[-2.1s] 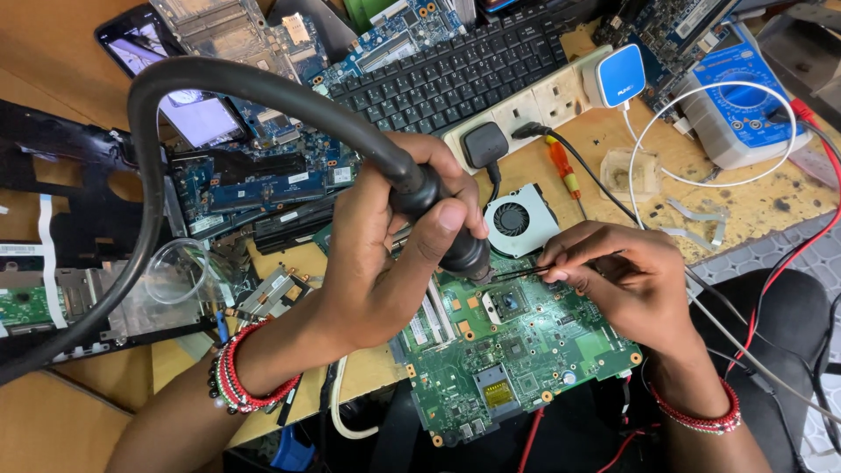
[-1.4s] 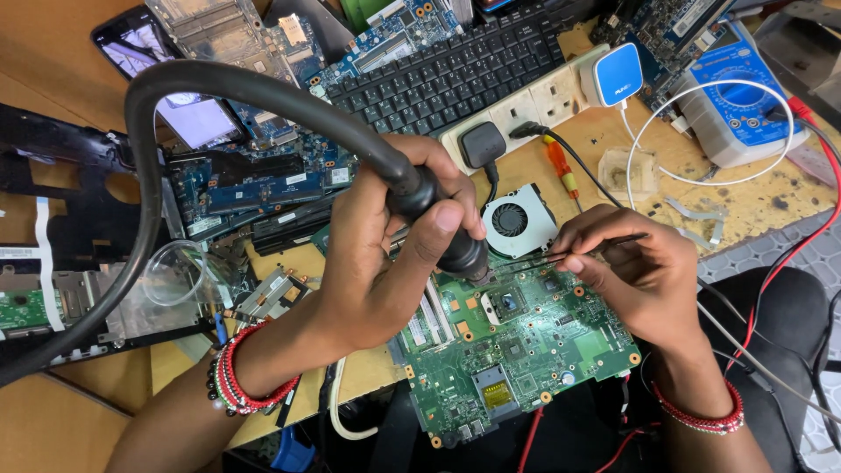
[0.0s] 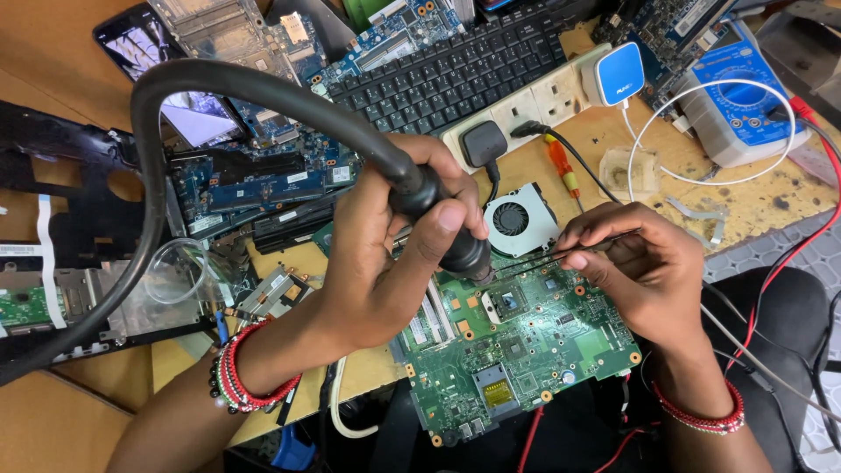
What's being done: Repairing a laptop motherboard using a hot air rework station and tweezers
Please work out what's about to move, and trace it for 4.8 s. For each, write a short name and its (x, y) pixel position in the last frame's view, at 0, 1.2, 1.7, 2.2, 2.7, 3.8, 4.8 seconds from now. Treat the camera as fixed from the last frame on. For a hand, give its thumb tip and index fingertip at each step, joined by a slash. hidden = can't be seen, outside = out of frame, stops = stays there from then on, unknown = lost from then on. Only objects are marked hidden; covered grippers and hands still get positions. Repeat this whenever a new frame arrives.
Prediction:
black tweezers: (552, 258) (538, 264) (538, 264) (536, 269) (534, 271) (589, 244) (546, 263)
right hand: (567, 261)/(586, 245) (552, 267)/(568, 253) (551, 266)/(566, 254) (557, 268)/(569, 268) (563, 272)/(566, 276) (611, 243)/(613, 240) (552, 271)/(571, 258)

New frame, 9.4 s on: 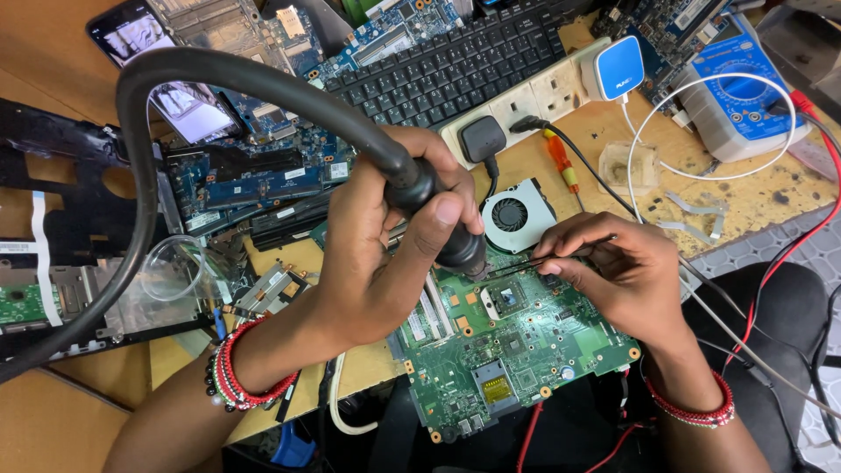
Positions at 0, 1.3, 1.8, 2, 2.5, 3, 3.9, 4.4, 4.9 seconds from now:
black tweezers: (535, 261) (546, 262) (565, 248) (564, 249) (561, 251) (553, 255) (538, 258) stops
right hand: (544, 270)/(564, 258) (557, 265)/(575, 260) (575, 254)/(593, 243) (575, 253)/(589, 243) (572, 255)/(583, 246) (560, 261)/(575, 249) (550, 264)/(565, 250) (553, 264)/(568, 256) (558, 264)/(568, 262)

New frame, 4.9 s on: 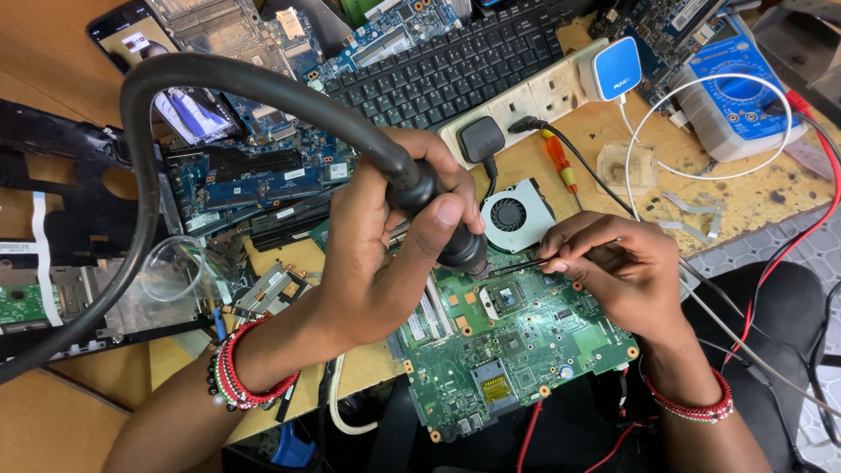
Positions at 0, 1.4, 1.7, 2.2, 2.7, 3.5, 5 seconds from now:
black tweezers: (536, 263) (544, 259) (541, 260) (540, 259) (542, 259) (543, 259) (550, 251)
right hand: (557, 264)/(567, 262) (562, 259)/(568, 253) (558, 261)/(566, 256) (558, 259)/(566, 254) (562, 260)/(565, 258) (561, 260)/(566, 260) (566, 255)/(576, 245)

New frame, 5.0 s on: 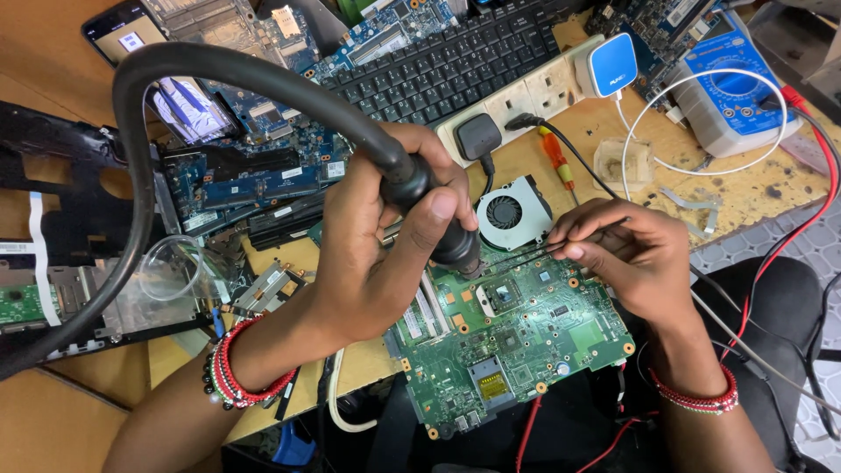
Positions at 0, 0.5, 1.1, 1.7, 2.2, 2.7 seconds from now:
right hand: (564, 252)/(574, 242) (554, 259)/(562, 253) (556, 255)/(560, 258) (555, 258)/(561, 256) (555, 257)/(562, 255) (572, 249)/(582, 245)

